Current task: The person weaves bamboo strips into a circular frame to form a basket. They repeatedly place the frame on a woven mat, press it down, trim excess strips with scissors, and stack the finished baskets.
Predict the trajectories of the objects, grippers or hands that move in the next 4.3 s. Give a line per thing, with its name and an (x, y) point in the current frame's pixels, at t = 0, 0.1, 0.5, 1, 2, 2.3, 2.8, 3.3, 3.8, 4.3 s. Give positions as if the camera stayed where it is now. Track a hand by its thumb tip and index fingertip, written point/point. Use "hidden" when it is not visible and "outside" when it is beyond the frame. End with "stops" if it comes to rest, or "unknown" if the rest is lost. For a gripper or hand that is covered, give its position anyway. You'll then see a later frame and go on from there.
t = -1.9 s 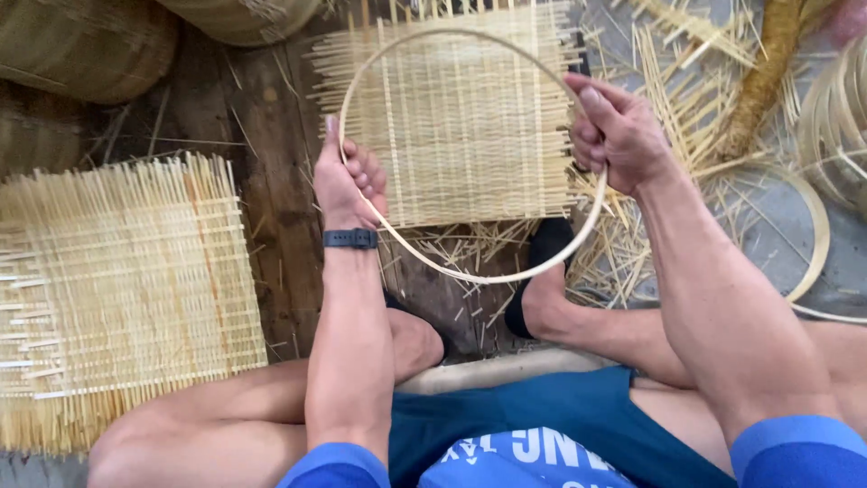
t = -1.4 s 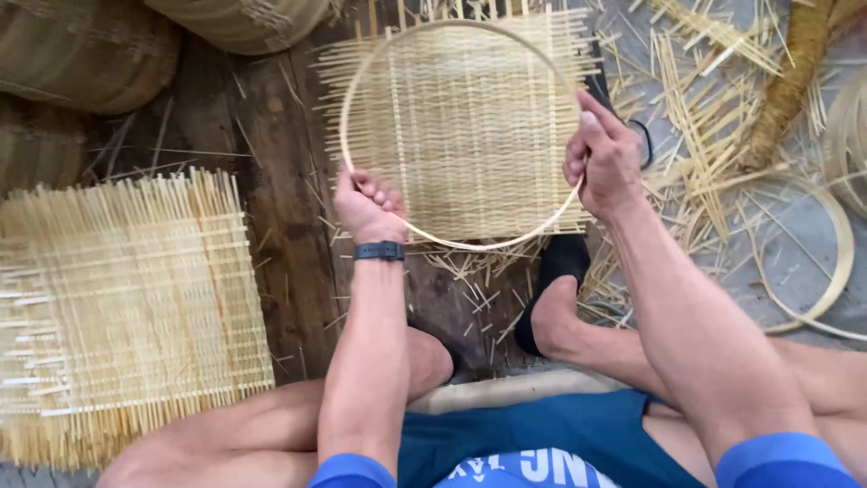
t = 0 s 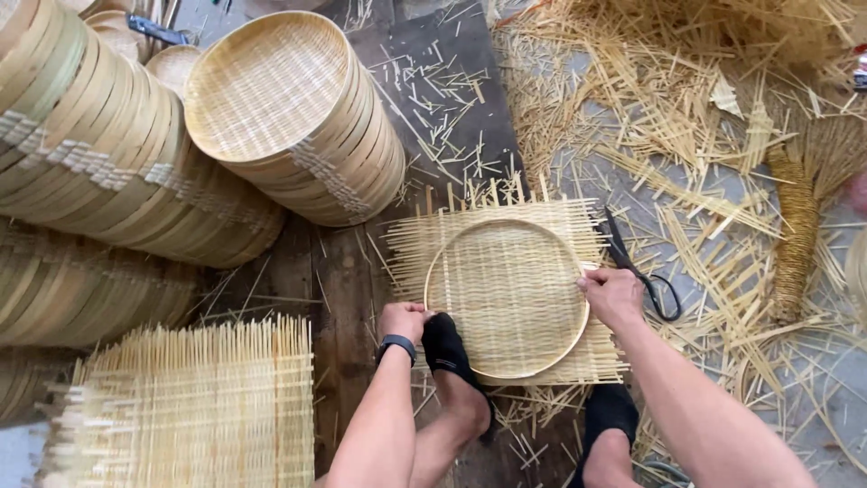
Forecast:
thin bamboo hoop: (507, 298) (506, 296) (505, 301) (512, 308) (493, 303) (488, 303) (489, 286) (488, 308) (476, 273) (473, 297)
woven bamboo mat: (504, 291) (504, 291) (504, 291) (508, 292) (494, 296) (489, 298) (487, 282) (488, 308) (476, 273) (473, 297)
left hand: (427, 312)/(421, 309) (432, 313)/(425, 311) (430, 313)/(424, 312) (485, 240)/(484, 227) (469, 229)/(455, 244) (467, 223)/(453, 242) (421, 236)/(412, 237) (413, 253)/(414, 275) (396, 283)/(391, 288) (386, 276)/(394, 281)
right hand: (578, 279)/(587, 271) (579, 279)/(590, 274) (585, 286)/(596, 281) (478, 394)/(474, 341) (505, 228)/(506, 233) (522, 230)/(528, 251) (433, 222)/(453, 232) (509, 226)/(512, 209) (646, 342)/(647, 333) (545, 284)/(554, 291)

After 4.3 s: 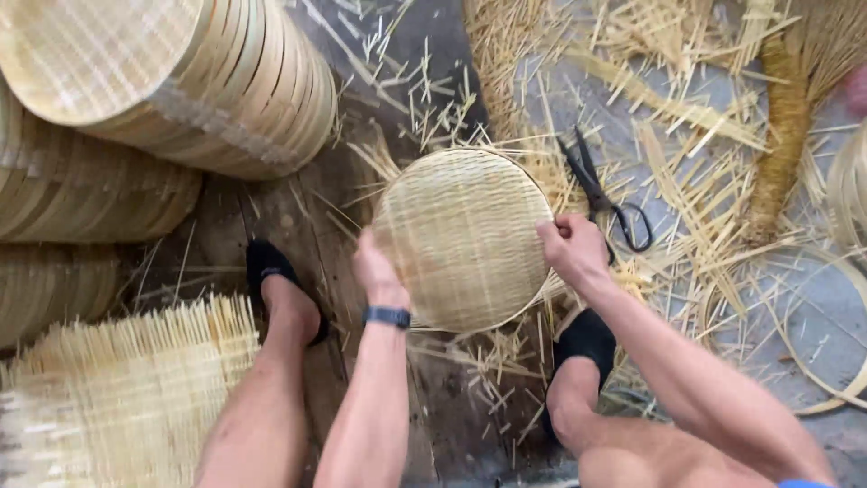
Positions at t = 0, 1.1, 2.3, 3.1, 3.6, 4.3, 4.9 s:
thin bamboo hoop: (463, 240) (472, 260) (463, 257) (469, 276) (463, 277) (474, 267) (473, 265)
woven bamboo mat: (463, 240) (468, 260) (463, 257) (469, 276) (463, 277) (474, 267) (473, 265)
dark round wooden mold: hidden (472, 257) (464, 255) (470, 275) (464, 275) (474, 267) (474, 264)
black scissors: (599, 199) (599, 199) (598, 254) (574, 234) (564, 228) (546, 210) (567, 210)
left hand: (363, 229)/(376, 229) (471, 279)/(410, 251) (500, 265)/(463, 221) (498, 294)/(480, 234) (484, 306)/(488, 244) (487, 306)/(505, 262) (467, 310)/(500, 285)
right hand: (542, 222)/(553, 226) (479, 247)/(445, 210) (595, 278)/(620, 257) (604, 241)/(607, 240) (602, 242)/(606, 232) (567, 224)/(578, 197) (595, 218)/(600, 212)

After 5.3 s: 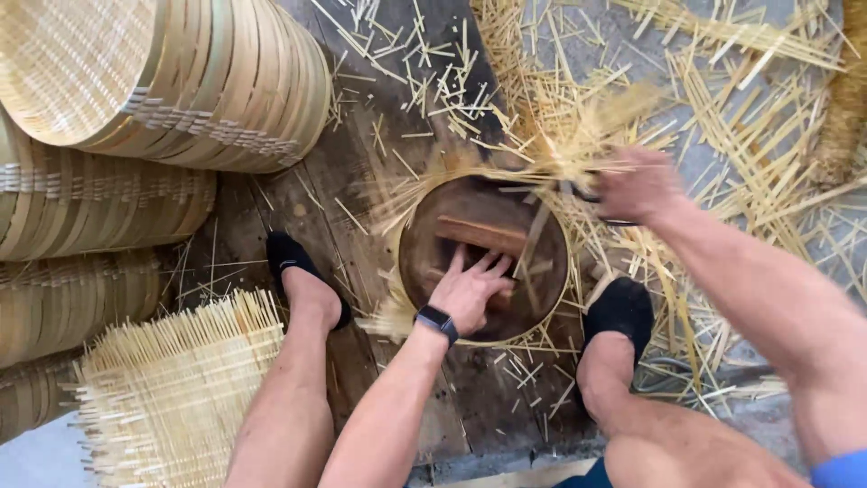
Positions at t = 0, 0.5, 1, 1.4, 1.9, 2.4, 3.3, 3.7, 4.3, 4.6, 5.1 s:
thin bamboo hoop: (484, 258) (478, 255) (479, 261) (482, 262) (480, 264) (483, 259) (484, 267) (469, 255) (494, 269) (483, 274) (489, 292)
dark round wooden mold: (484, 258) (478, 255) (479, 261) (482, 262) (480, 264) (483, 259) (484, 267) (469, 255) (494, 270) (483, 275) (489, 292)
black scissors: (572, 190) (572, 185) (586, 188) (572, 183) (588, 187) (600, 182) (557, 173) (674, 120) (716, 131) stops
left hand: (476, 305)/(512, 279) (523, 255)/(450, 223) (519, 288)/(475, 222) (509, 299)/(485, 231) (487, 303)/(507, 251) (476, 310)/(508, 283) (486, 331)/(477, 318) (525, 277)/(521, 272) (484, 188)/(474, 192) (490, 196)/(479, 199) (410, 261)/(404, 260)
right hand: (605, 193)/(615, 190) (590, 212)/(596, 165) (618, 194)/(629, 188) (615, 191)/(624, 187) (620, 199)/(630, 197) (618, 196)/(635, 191) (585, 187)/(597, 183) (659, 178)/(704, 156) (555, 245)/(560, 244) (552, 250)/(560, 250) (606, 257)/(608, 245)

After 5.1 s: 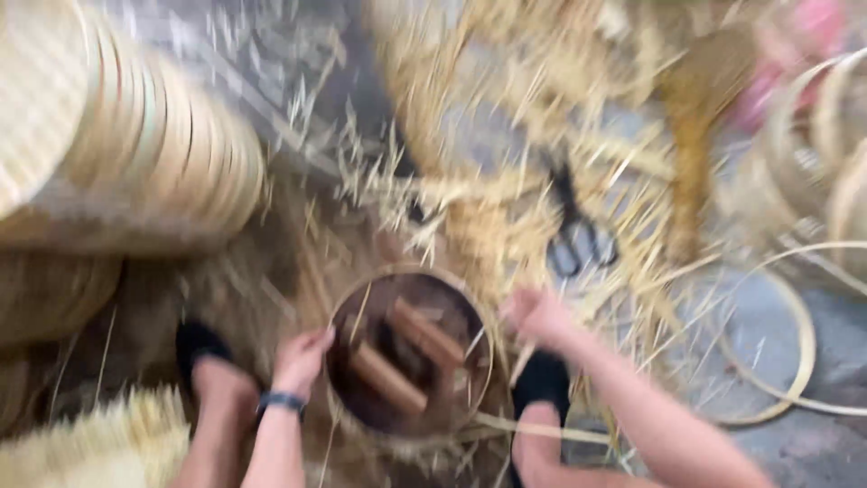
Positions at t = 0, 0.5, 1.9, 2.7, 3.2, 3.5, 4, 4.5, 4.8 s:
thin bamboo hoop: (410, 352) (425, 344) (393, 307) (425, 316) (335, 276) (387, 299) (373, 295) (381, 267) (380, 192)
woven bamboo mat: hidden hidden hidden (411, 263) (337, 275) (389, 298) (387, 288) (401, 253) (403, 180)
dark round wooden mold: (410, 352) (425, 344) (393, 309) (451, 332) (429, 299) (436, 307) (416, 307) (393, 307) (393, 307)
left hand: (327, 330)/(321, 329) (343, 329)/(330, 333) (373, 350)/(355, 332) (370, 289)/(358, 262) (204, 247)/(221, 289) (290, 243)/(304, 265) (478, 338)/(463, 305) (447, 349)/(452, 320) (354, 275)/(352, 262)
right hand: (513, 304)/(513, 293) (496, 321)/(503, 318) (412, 336)/(439, 270) (487, 317)/(485, 282) (486, 332)/(478, 309) (501, 346)/(486, 320) (496, 284)/(501, 289) (551, 251)/(549, 261) (527, 310)/(530, 303)

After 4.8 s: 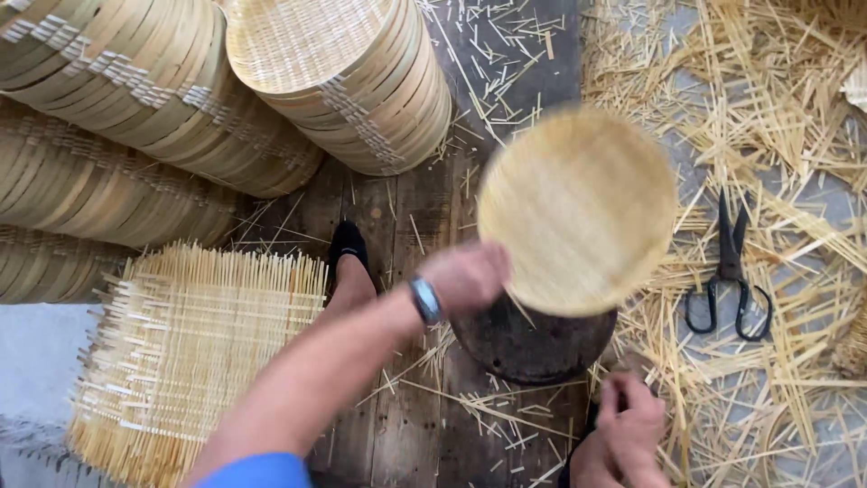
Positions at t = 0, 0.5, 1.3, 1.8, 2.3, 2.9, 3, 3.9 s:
thin bamboo hoop: (577, 213) (302, 9) hidden hidden hidden hidden hidden hidden
woven bamboo mat: (577, 213) (302, 9) hidden hidden hidden hidden hidden hidden
woven bamboo mat: (196, 355) (196, 355) (196, 331) (213, 258) (513, 299) (535, 301) (513, 306) (513, 285)
left hand: (495, 266)/(499, 255) (312, 74)/(329, 72) (289, 318)/(259, 297) (177, 344)/(190, 313) (502, 398)/(515, 365) (442, 304)/(436, 291) (436, 307)/(427, 291) (433, 293)/(384, 262)
right hand: (611, 378)/(616, 375) (607, 392)/(611, 388) (617, 367)/(622, 364) (715, 310)/(714, 308) (591, 334)/(597, 323) (659, 355)/(671, 348) (727, 425)/(748, 439) outside

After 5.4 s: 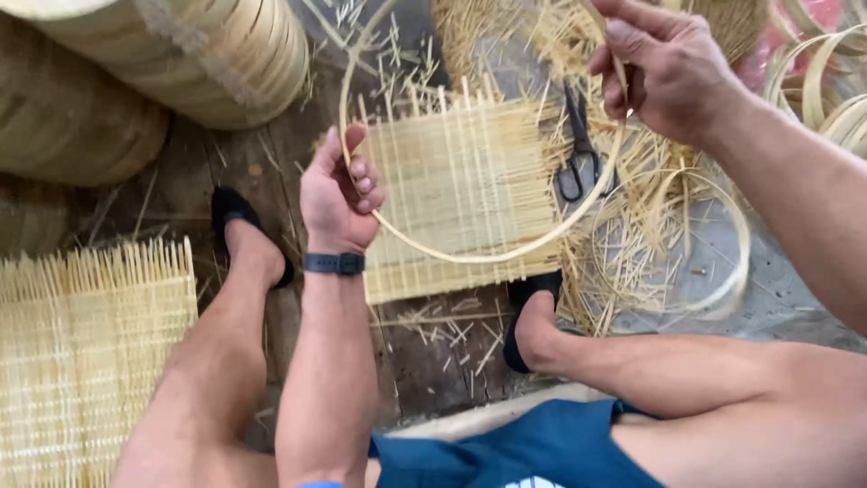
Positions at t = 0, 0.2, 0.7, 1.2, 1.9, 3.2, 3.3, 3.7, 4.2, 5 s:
woven bamboo mat: (454, 197) (454, 197) (454, 197) (454, 197) (454, 197) (454, 197) (454, 197) (454, 197) (433, 200) (440, 208)
thin bamboo hoop: (482, 122) (485, 161) (458, 134) (424, 126) (422, 195) (447, 215) (447, 212) (431, 218) (442, 221) (443, 221)
left hand: (326, 131)/(356, 130) (339, 145)/(363, 158) (306, 144)/(344, 145) (284, 175)/(312, 204) (339, 218)/(331, 206) (370, 227)/(362, 227) (370, 225)/(361, 226) (358, 222)/(344, 204) (400, 143)/(398, 138) (411, 147)/(410, 137)
right hand: (617, 30)/(592, 5) (590, 59)/(569, 29) (579, 102)/(565, 75) (554, 144)/(559, 103) (502, 181)/(506, 165) (522, 198)/(530, 192) (524, 195)/(533, 192) (476, 226)/(495, 178) (435, 314)/(416, 253) (455, 309)/(455, 310)

